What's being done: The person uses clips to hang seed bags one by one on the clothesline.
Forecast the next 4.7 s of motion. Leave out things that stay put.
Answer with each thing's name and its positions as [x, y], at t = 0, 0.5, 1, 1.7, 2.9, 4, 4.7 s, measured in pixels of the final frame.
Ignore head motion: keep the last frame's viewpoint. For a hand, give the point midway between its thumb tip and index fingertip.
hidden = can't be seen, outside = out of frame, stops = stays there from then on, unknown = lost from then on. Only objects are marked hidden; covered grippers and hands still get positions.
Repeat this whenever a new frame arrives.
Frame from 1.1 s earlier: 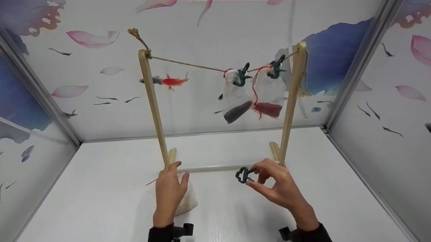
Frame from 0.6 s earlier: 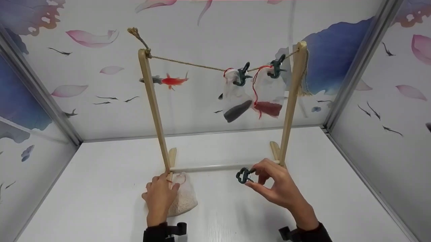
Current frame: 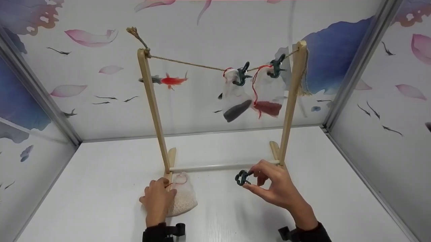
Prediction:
white mesh bag of pale seeds: [181, 195] [182, 194] [184, 195] [190, 197] [195, 175] [189, 120] [181, 94]
dark green plastic clip: [242, 178] [243, 178] [243, 178] [243, 178] [242, 176] [231, 111] [213, 62]
left hand: [175, 186] [177, 188] [177, 185] [184, 189] [187, 163] [179, 120] [170, 95]
right hand: [250, 180] [250, 180] [250, 180] [250, 180] [251, 181] [245, 116] [223, 64]

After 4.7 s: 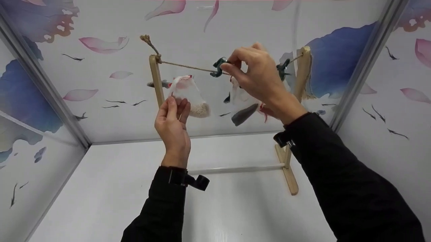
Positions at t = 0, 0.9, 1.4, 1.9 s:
white mesh bag of pale seeds: [191, 97] [200, 96] [204, 97] [201, 100]
dark green plastic clip: [220, 67] [205, 74] [202, 75] [202, 78]
left hand: [178, 99] [189, 93] [191, 95] [188, 100]
right hand: [230, 69] [217, 70] [212, 73] [213, 77]

